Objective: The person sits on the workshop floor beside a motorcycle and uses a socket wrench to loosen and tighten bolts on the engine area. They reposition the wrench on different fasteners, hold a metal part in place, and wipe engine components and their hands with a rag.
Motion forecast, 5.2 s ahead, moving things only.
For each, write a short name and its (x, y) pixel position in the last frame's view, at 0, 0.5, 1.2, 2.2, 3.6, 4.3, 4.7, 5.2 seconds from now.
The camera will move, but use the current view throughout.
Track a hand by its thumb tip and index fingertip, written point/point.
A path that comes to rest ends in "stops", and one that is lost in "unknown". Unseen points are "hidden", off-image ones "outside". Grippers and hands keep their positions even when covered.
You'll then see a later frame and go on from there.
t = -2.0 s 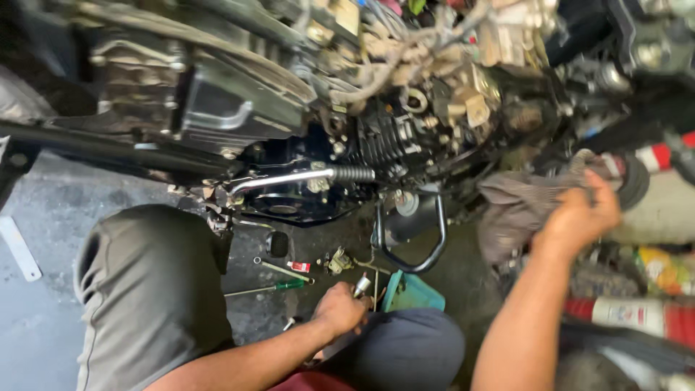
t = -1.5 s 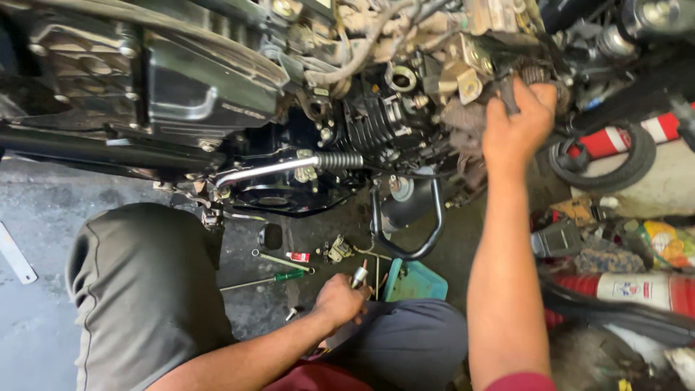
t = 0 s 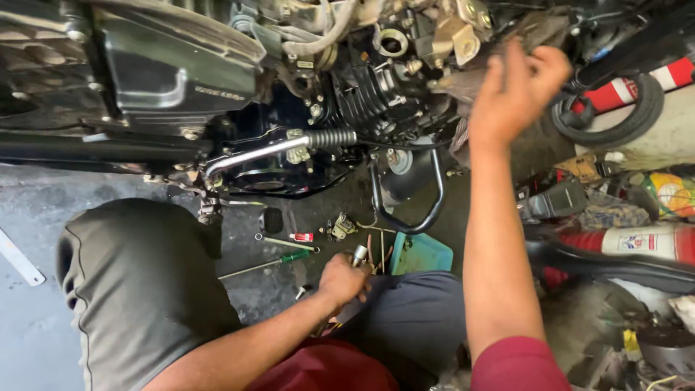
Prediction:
grey-brown rag: (472, 87) (456, 106) (436, 122) (553, 95) (537, 99) (482, 193) (478, 119) (474, 133)
right hand: (494, 74)/(511, 56) (493, 61)/(513, 69) (451, 101)/(474, 93) (516, 114)/(553, 84) (538, 79)/(565, 77) (538, 146)/(533, 158) (512, 87)/(549, 74) (503, 101)/(518, 101)

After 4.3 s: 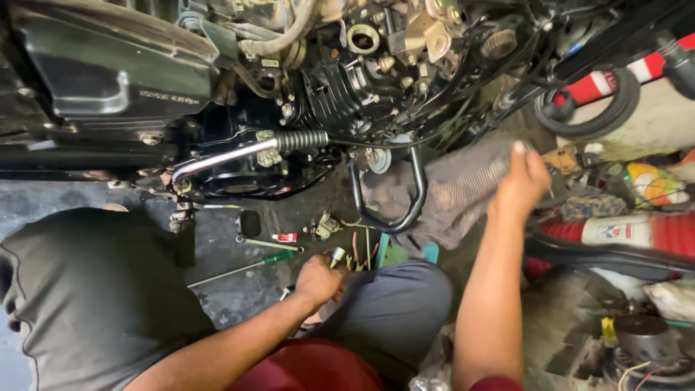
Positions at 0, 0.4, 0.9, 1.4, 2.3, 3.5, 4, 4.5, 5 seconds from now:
grey-brown rag: (462, 190) (457, 116) (453, 130) (458, 127) (468, 116) (520, 118) (473, 138) (513, 100) (531, 51)
silver socket wrench: (333, 262) (335, 257) (341, 257) (342, 258) (342, 253) (293, 268) (314, 261) (309, 262) (328, 263)
left hand: (346, 268)/(344, 266) (348, 262)/(346, 265) (356, 263)/(353, 270) (356, 261)/(353, 266) (357, 260)/(354, 267) (303, 272)/(297, 273) (329, 265)/(315, 267) (328, 275)/(310, 272) (339, 269)/(323, 259)
right hand: (515, 143)/(511, 154) (490, 83)/(526, 70) (481, 97)/(496, 97) (501, 83)/(500, 86) (525, 60)/(513, 52) (565, 110)/(563, 112) (504, 102)/(509, 106) (547, 56)/(557, 59) (563, 4)/(575, 11)

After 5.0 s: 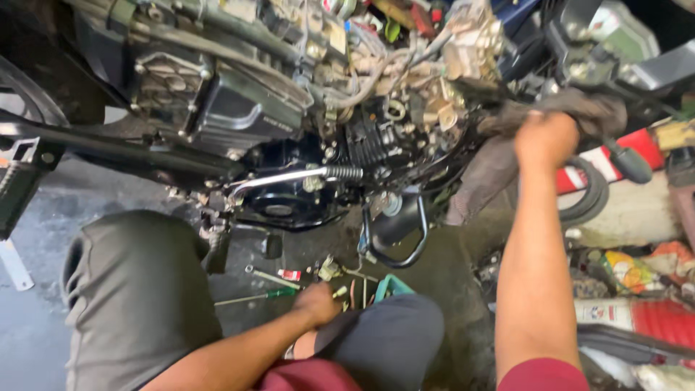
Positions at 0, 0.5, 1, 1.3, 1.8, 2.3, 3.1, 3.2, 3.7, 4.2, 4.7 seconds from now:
grey-brown rag: (510, 136) (480, 314) hidden hidden hidden hidden hidden hidden hidden hidden hidden
silver socket wrench: (336, 294) (318, 301) (284, 311) (279, 318) (349, 348) (376, 339) (397, 315) (397, 313) (397, 321) (387, 329) (391, 321)
left hand: (345, 301)/(330, 291) (327, 305)/(308, 295) (282, 321)/(278, 319) (278, 325)/(271, 325) (368, 319)/(361, 315) (214, 258)/(196, 239) (79, 264)/(26, 252) (84, 260)/(34, 241) (105, 253)/(58, 222) (175, 276)/(164, 261) (178, 269)/(155, 272)
right hand: (531, 108)/(540, 113) (503, 320)/(496, 306) (388, 366)/(378, 364) (430, 345)/(429, 342) (374, 320)/(360, 297) (380, 316)/(368, 303) (394, 294)/(389, 283) (395, 293)/(390, 282) (398, 301)/(394, 288) (387, 308)/(382, 295) (393, 299)/(386, 289)

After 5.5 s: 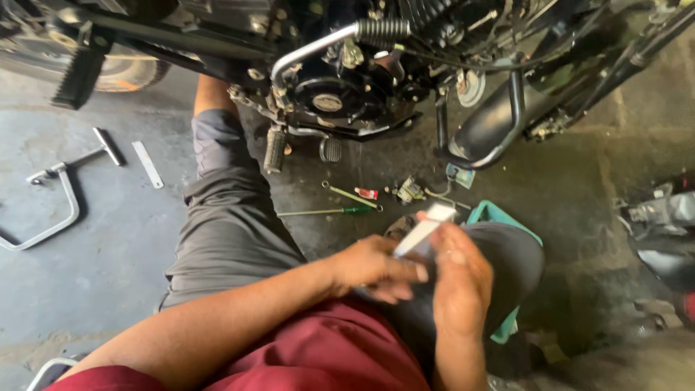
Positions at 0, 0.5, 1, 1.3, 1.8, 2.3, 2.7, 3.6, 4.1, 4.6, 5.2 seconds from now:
silver socket wrench: (415, 236) (378, 269) (380, 266) (381, 252) (370, 251) (354, 231) (310, 218) (386, 214) (409, 212) (379, 220) (384, 167)
left hand: (415, 273)/(409, 268) (373, 289)/(361, 288) (375, 287)/(365, 275) (375, 277)/(367, 265) (366, 273)/(357, 266) (352, 253)/(343, 245) (324, 227)/(319, 237) (356, 189)/(333, 176) (219, 178)/(197, 133) (242, 156)/(211, 130) (208, 132)/(187, 119)
right hand: (456, 245)/(450, 223) (522, 241)/(510, 239) (518, 223)/(506, 221) (479, 164)/(480, 164) (419, 237)/(442, 253) (569, 275)/(570, 287) (502, 255)/(510, 264) (376, 229)/(376, 208) (409, 230)/(410, 204) (382, 225)/(383, 207) (387, 177)/(392, 156)

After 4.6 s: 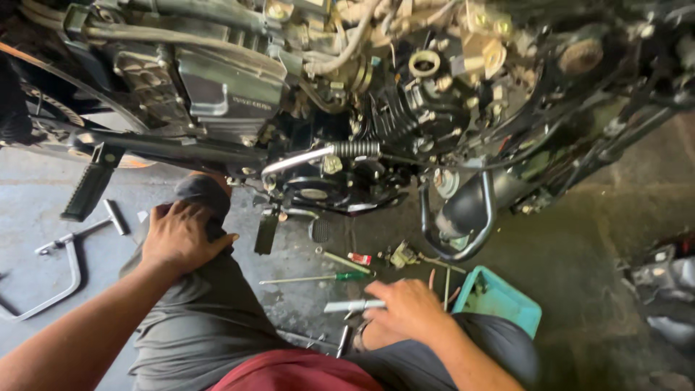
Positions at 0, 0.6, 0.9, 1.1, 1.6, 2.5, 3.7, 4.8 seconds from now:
silver socket wrench: (364, 305) (366, 259) (369, 270) (373, 276) (392, 278) (355, 281) (341, 274) (358, 275)
left hand: (234, 240)/(208, 213) (205, 215)/(187, 203) (191, 207)/(150, 214) (199, 207)/(155, 213) (191, 222)/(165, 219) (298, 276)/(303, 269) (293, 279)/(298, 274) (341, 282)/(338, 272)
right hand: (365, 312)/(368, 290) (367, 270)/(374, 247) (371, 282)/(380, 255) (374, 291)/(383, 261) (397, 291)/(406, 265) (372, 294)/(378, 275) (357, 289)/(358, 272) (350, 218)/(360, 187)

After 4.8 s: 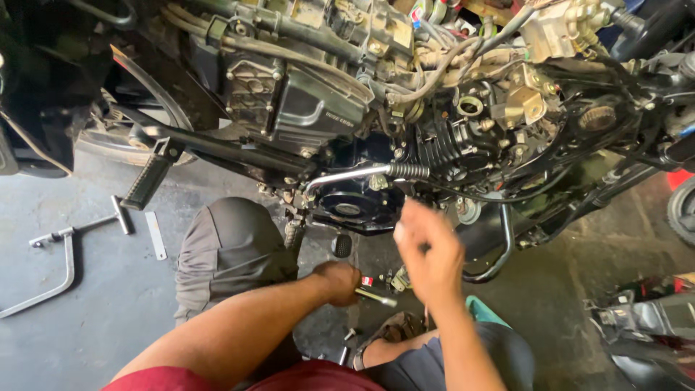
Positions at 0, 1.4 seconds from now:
silver socket wrench: (369, 294) (334, 307)
left hand: (353, 300)/(349, 290) (314, 302)/(314, 295)
right hand: (395, 233)/(407, 206) (363, 302)/(363, 269)

